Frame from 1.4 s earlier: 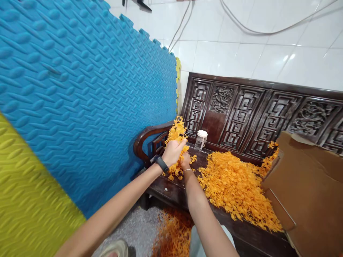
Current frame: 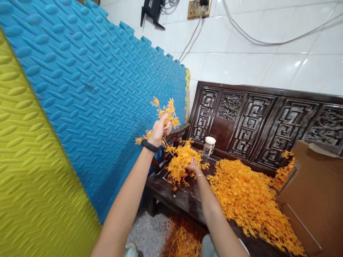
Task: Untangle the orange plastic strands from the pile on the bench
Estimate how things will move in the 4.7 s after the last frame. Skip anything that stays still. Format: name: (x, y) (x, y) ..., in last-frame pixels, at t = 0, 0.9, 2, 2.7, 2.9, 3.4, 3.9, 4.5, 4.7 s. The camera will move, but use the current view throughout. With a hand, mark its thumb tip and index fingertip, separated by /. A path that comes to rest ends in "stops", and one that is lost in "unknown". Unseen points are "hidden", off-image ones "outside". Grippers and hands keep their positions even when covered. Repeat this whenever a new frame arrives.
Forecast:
branched orange plastic strand: (166, 116) (180, 124) (165, 223) (217, 207) (217, 205) (223, 209) (204, 212) (214, 223) (214, 220)
left hand: (170, 114)/(162, 130) (180, 131)/(180, 141) (178, 192)/(178, 192) (221, 216)/(212, 227) (224, 213)/(212, 221) (227, 213)/(216, 221) (204, 211)/(189, 223) (212, 224)/(200, 236) (213, 224)/(200, 235)
right hand: (183, 168)/(191, 156) (190, 164)/(193, 153) (194, 229)/(199, 222) (231, 192)/(232, 196) (241, 197)/(243, 202) (248, 200)/(253, 204) (264, 190)/(264, 193) (246, 184)/(244, 180) (246, 180)/(242, 179)

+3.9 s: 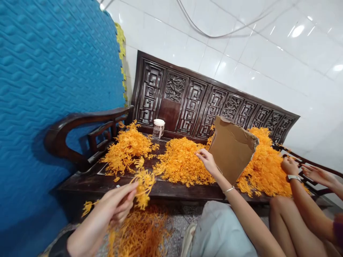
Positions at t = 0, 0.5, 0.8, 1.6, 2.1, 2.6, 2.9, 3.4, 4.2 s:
branched orange plastic strand: (143, 185) (155, 190) (155, 188) (159, 188) (156, 189) (157, 198) (160, 201) (165, 182) (159, 199)
left hand: (141, 184)/(126, 203) (152, 192)/(141, 209) (153, 191)/(141, 208) (161, 183)/(143, 200) (157, 181)/(142, 202) (162, 190)/(152, 205) (162, 193)/(154, 207) (167, 176)/(160, 187) (158, 190)/(148, 209)
right hand: (196, 152)/(196, 155) (187, 153)/(185, 151) (187, 151)/(184, 151) (184, 145)/(180, 150) (164, 175)/(157, 166) (166, 186)/(165, 188) (165, 186)/(170, 189) (167, 164)/(171, 170) (198, 150)/(197, 148)

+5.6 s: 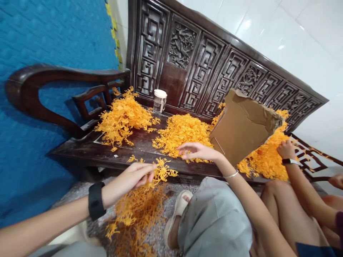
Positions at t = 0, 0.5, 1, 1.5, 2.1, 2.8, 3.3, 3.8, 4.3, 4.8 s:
branched orange plastic strand: (159, 173) (159, 191) (154, 196) (153, 191) (153, 187) (152, 193) (149, 179) (146, 163) (142, 144) (141, 149)
left hand: (160, 165)/(151, 182) (161, 178)/(146, 197) (157, 188)/(140, 201) (145, 192)/(137, 203) (135, 195)/(145, 193) (128, 200)/(145, 192) unknown
right hand: (184, 159)/(177, 152) (166, 168)/(162, 171) (159, 189)/(159, 181) (177, 172)/(177, 170) (183, 166)/(183, 166) (186, 166)/(187, 166) (198, 146)/(199, 146) (182, 154)/(186, 151) (160, 175)/(158, 164) (159, 162)/(159, 164)

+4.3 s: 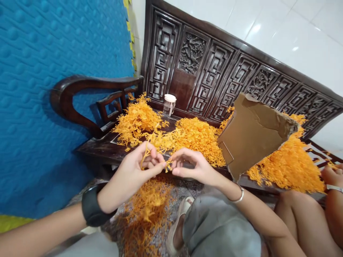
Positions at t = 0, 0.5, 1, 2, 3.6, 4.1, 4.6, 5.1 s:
branched orange plastic strand: (157, 145) (156, 149) (154, 147) (157, 152) hidden (146, 174) (160, 161) (153, 157)
left hand: (167, 162)/(155, 160) (167, 169)/(158, 163) (164, 164)/(158, 161) (158, 177)/(158, 171) unknown
right hand: (172, 174)/(170, 164) (172, 162)/(172, 164) (168, 165)/(163, 165) (165, 180)/(171, 184) (183, 175)/(183, 183) (174, 189)/(169, 183) (177, 167)/(175, 166) (218, 132)/(218, 131)

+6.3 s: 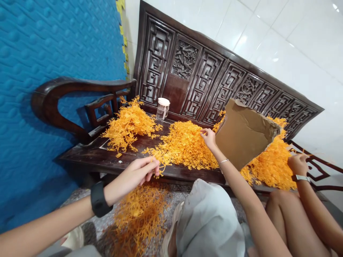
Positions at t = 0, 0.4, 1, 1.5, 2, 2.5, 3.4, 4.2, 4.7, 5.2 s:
branched orange plastic strand: (159, 158) (156, 159) (155, 162) (155, 160) (156, 161) (143, 162) (152, 158) (162, 161) (158, 163) (158, 165)
left hand: (161, 162)/(157, 174) (156, 162)/(153, 174) (157, 162)/(152, 176) (156, 160)/(150, 175) (155, 159)/(148, 174) (147, 163)/(139, 175) (154, 158)/(146, 173) (161, 161)/(147, 173) (155, 164)/(142, 179) (155, 169)/(142, 186)
right hand: (202, 134)/(201, 132) (204, 137)/(205, 137) (182, 141)/(182, 146) (172, 168)/(171, 152) (184, 152)/(188, 151) (211, 133)/(213, 136) (200, 125)/(201, 124) (171, 156)/(170, 153) (172, 163)/(174, 164) (175, 159)/(180, 160)

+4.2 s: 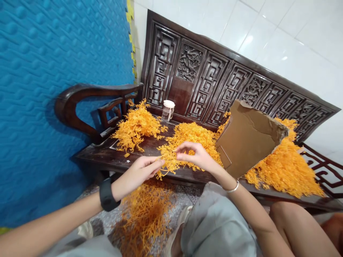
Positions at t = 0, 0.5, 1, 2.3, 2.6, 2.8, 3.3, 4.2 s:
branched orange plastic strand: (167, 161) (164, 163) (164, 165) (149, 169) (145, 169) (145, 167) (154, 163) (158, 162)
left hand: (167, 161)/(154, 172) (161, 164)/(149, 178) (161, 169)/(149, 184) (151, 177)/(137, 192) (143, 179)/(131, 193) (145, 175)/(132, 189) (153, 169)/(140, 183) (155, 164)/(142, 180)
right hand: (176, 156)/(175, 153) (177, 163)/(179, 164) (180, 159)/(184, 160) (220, 147)/(220, 150) (214, 138)/(213, 137) (209, 128)/(208, 129) (207, 130)/(205, 129) (184, 145)/(178, 156)

